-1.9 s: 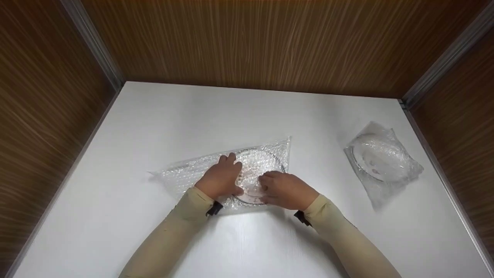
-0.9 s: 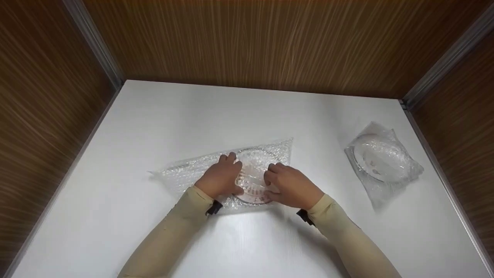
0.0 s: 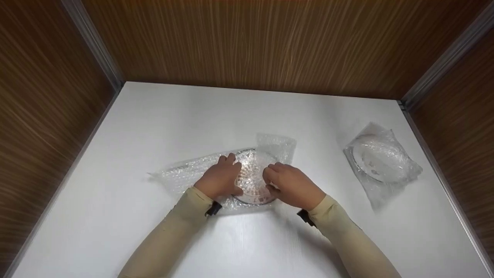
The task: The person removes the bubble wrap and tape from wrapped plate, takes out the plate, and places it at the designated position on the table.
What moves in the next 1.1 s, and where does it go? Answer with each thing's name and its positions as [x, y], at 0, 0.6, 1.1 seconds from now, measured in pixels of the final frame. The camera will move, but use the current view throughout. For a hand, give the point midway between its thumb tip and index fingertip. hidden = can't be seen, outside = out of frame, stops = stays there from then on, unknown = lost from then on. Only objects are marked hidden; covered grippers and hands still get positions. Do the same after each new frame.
right hand: [275, 183] [278, 178] [284, 169]

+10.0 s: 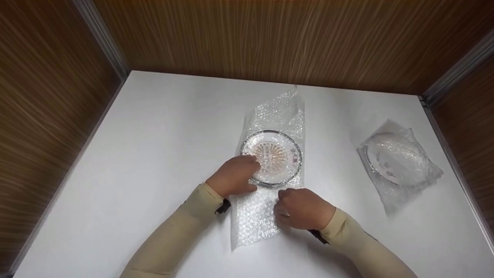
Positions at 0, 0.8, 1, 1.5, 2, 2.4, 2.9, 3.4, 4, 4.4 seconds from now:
clear bubble wrap sheet: [269, 168] [270, 168] [269, 168] [269, 168] [269, 168] [266, 169] [256, 170] stops
left hand: [259, 179] [260, 179] [259, 179] [258, 178] [253, 167] [243, 158] [213, 156] [203, 171] [243, 188] [243, 189]
right hand: [286, 216] [283, 213] [282, 194] [284, 190] [285, 192] [285, 192] [286, 194] [286, 192] [284, 173] [285, 176]

